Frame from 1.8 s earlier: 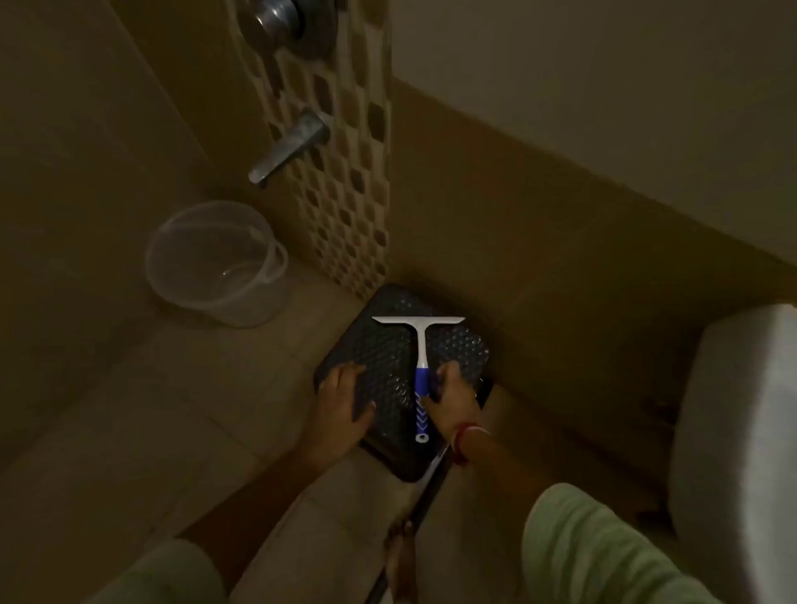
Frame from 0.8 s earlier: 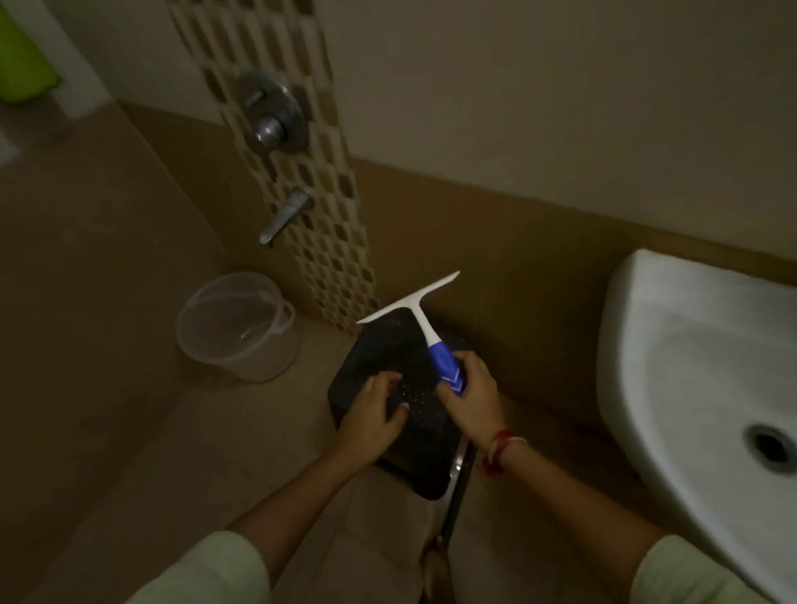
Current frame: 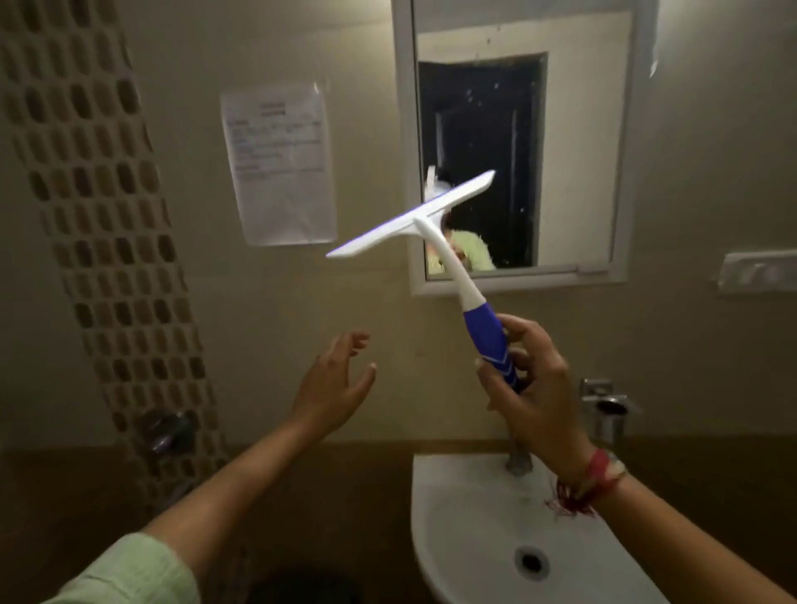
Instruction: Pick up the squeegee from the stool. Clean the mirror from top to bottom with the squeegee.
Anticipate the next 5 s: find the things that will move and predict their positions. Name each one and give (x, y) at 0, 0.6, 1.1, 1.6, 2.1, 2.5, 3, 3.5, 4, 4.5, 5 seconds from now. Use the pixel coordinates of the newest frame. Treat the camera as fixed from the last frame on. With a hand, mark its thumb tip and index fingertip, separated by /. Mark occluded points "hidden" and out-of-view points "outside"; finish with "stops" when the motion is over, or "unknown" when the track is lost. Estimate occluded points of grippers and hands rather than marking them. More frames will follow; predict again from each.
white squeegee with blue handle: (470, 295) (556, 54) (519, 30) (498, 27) (491, 48) (493, 76) (492, 86) (485, 95) (484, 95) (486, 113) (487, 117)
left hand: (374, 364)/(368, 338) (390, 171)/(378, 146) (410, 133)/(395, 103) (412, 137)/(403, 103) (413, 136)/(403, 104) (414, 137)/(402, 104) (413, 139)/(402, 106) stops
right hand: (474, 361)/(487, 321) (553, 118)/(580, 70) (516, 83)/(527, 40) (486, 80)/(501, 39) (475, 104)/(495, 56) (479, 130)/(495, 88) (483, 137)/(497, 101) (479, 144)/(495, 128) (481, 136)/(457, 162) (484, 155)/(461, 180) (483, 159)/(466, 179)

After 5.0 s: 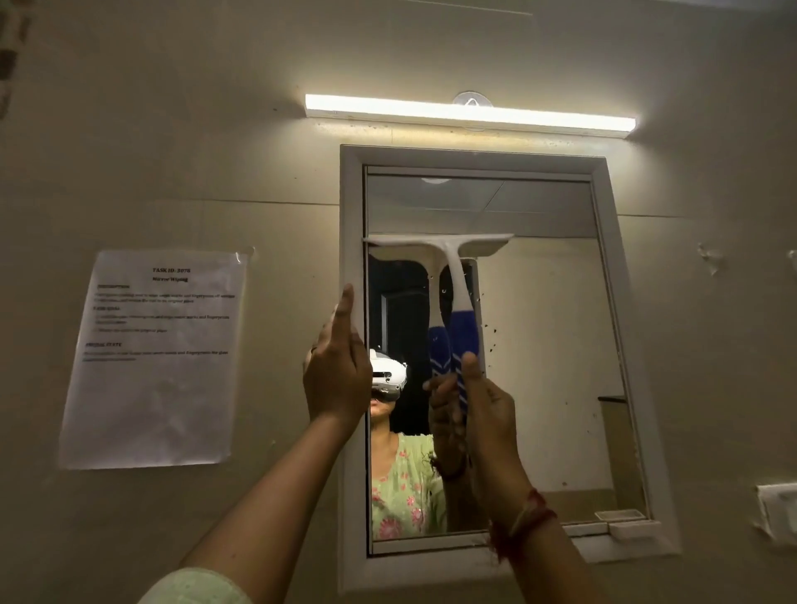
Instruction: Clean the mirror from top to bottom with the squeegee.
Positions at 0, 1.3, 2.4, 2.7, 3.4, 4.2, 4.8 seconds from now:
white squeegee with blue handle: (461, 304) (455, 400) (457, 363) (460, 407) (469, 393) (472, 442) (482, 487)
left hand: (354, 326)/(344, 286) (353, 332)/(345, 291) (350, 339)/(334, 318) (348, 340)/(333, 324) (348, 340)/(334, 327) stops
right hand: (464, 361)/(435, 384) (445, 462)/(415, 472) (454, 423)/(424, 442) (455, 473)/(427, 494) (473, 458)/(451, 480) (483, 518)/(455, 533) (492, 565)/(462, 589)

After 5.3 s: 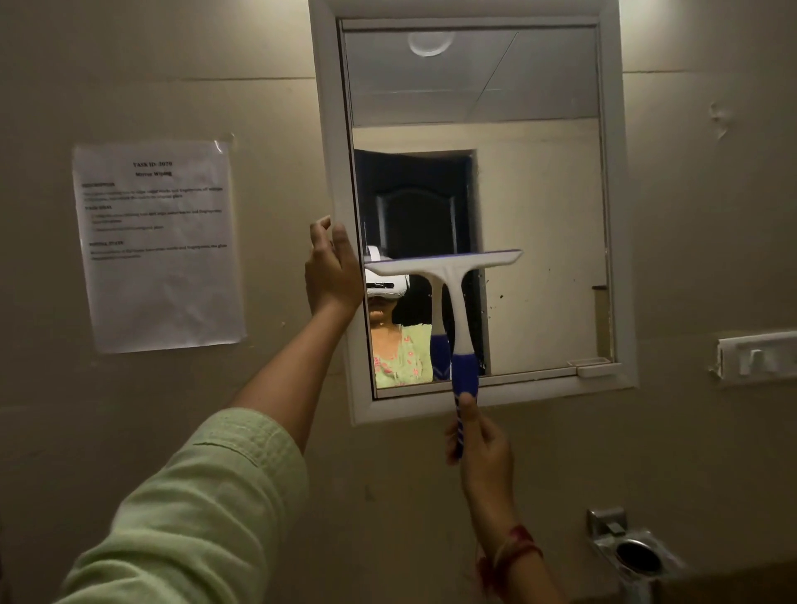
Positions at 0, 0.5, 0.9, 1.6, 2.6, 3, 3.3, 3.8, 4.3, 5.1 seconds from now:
white squeegee with blue handle: (463, 346) (463, 353) (460, 330) (462, 373) (463, 408) (460, 419) (460, 387) (465, 400) (466, 420) (465, 415)
left hand: (333, 224)/(331, 227) (333, 224)/(330, 228) (332, 224)/(329, 227) (333, 225)/(332, 229) (333, 225)/(340, 231) (332, 231)/(342, 240) (331, 231)/(345, 255) stops
right hand: (467, 401)/(445, 425) (467, 408)/(446, 433) (467, 386)/(444, 416) (465, 429)/(442, 454) (463, 461)/(442, 488) (459, 472)/(439, 495) (463, 442)/(442, 465) (467, 453)/(450, 484) (471, 473)/(453, 503) (465, 466)/(449, 498)

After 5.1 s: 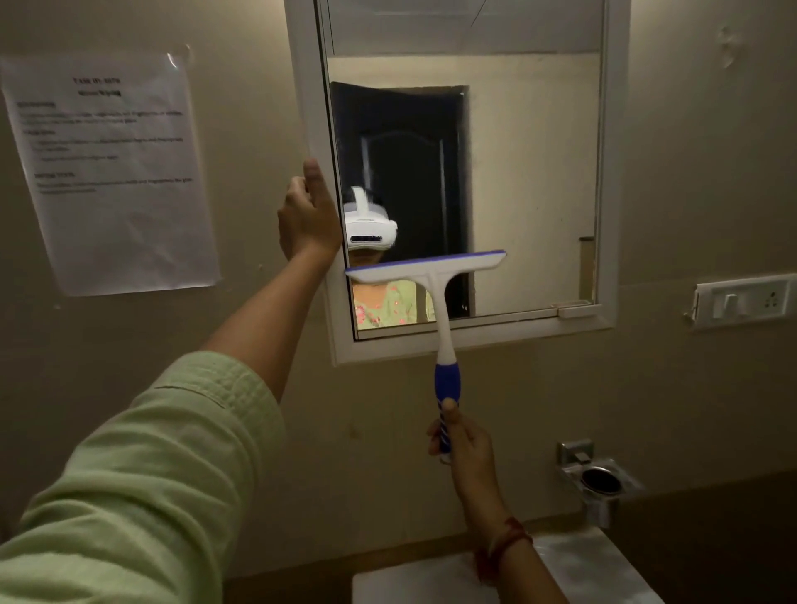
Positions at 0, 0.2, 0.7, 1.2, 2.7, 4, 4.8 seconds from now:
white squeegee with blue handle: (446, 355) (444, 410) (445, 406) (446, 403) (450, 417) outside outside
right hand: (445, 402)/(429, 432) (442, 447)/(426, 479) (448, 457)/(427, 477) (449, 459)/(430, 481) (454, 470)/(438, 502) (539, 35)/(509, 88) (531, 60)/(514, 134)

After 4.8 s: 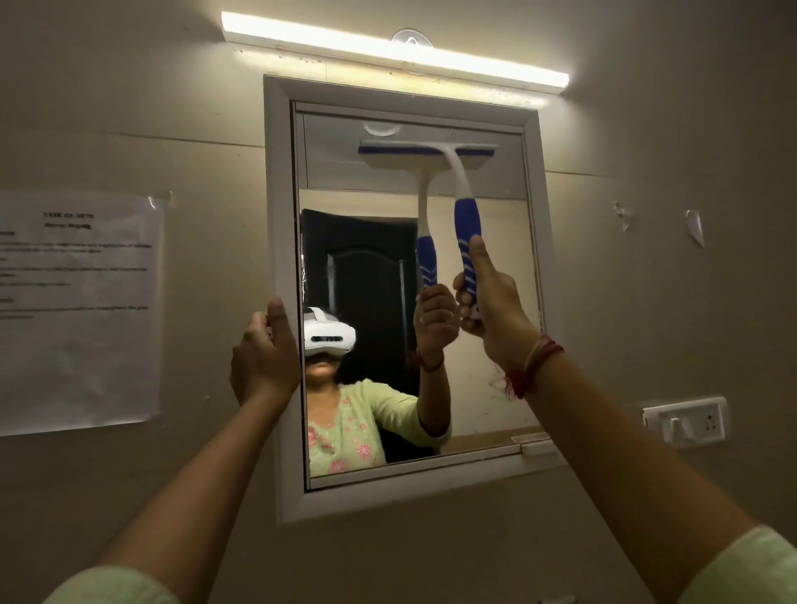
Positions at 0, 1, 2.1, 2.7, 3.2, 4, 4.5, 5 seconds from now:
white squeegee with blue handle: (463, 192) (473, 251) (481, 351) (484, 415) (483, 427) (482, 452) (476, 488) (472, 514)
right hand: (475, 234)/(465, 291) (477, 298)/(458, 337) (489, 406)/(462, 440) (492, 475)/(466, 516) (490, 484)/(464, 531) (493, 513)/(468, 566) (489, 545)/outside (481, 575)/outside

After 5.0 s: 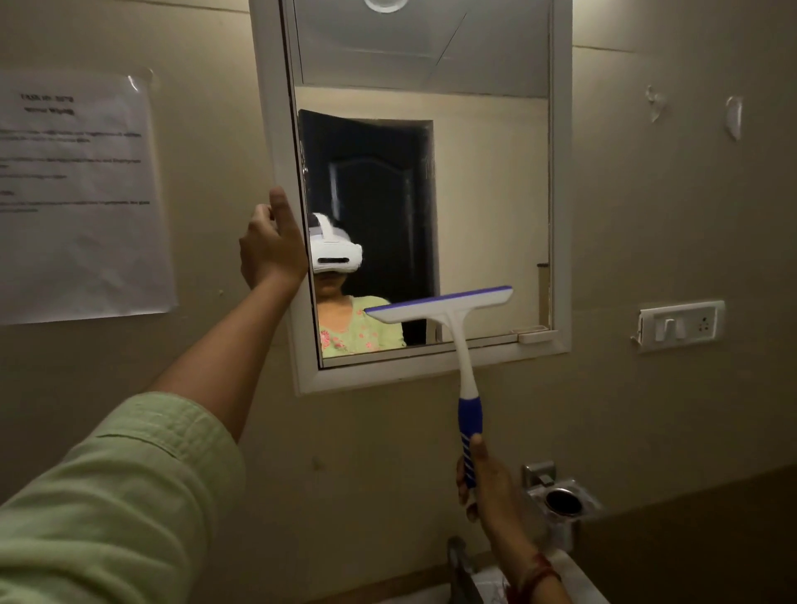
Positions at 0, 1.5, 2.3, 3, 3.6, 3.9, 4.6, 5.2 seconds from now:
white squeegee with blue handle: (468, 389) (473, 414) (472, 407) (465, 415) (476, 388) (519, 239) (499, 58) (510, 85)
right hand: (473, 433)/(457, 473) (478, 462)/(460, 500) (476, 452)/(460, 494) (465, 460)/(448, 499) (482, 442)/(467, 478) (511, 303)/(481, 338) (509, 124)/(489, 166) (517, 146)/(494, 190)

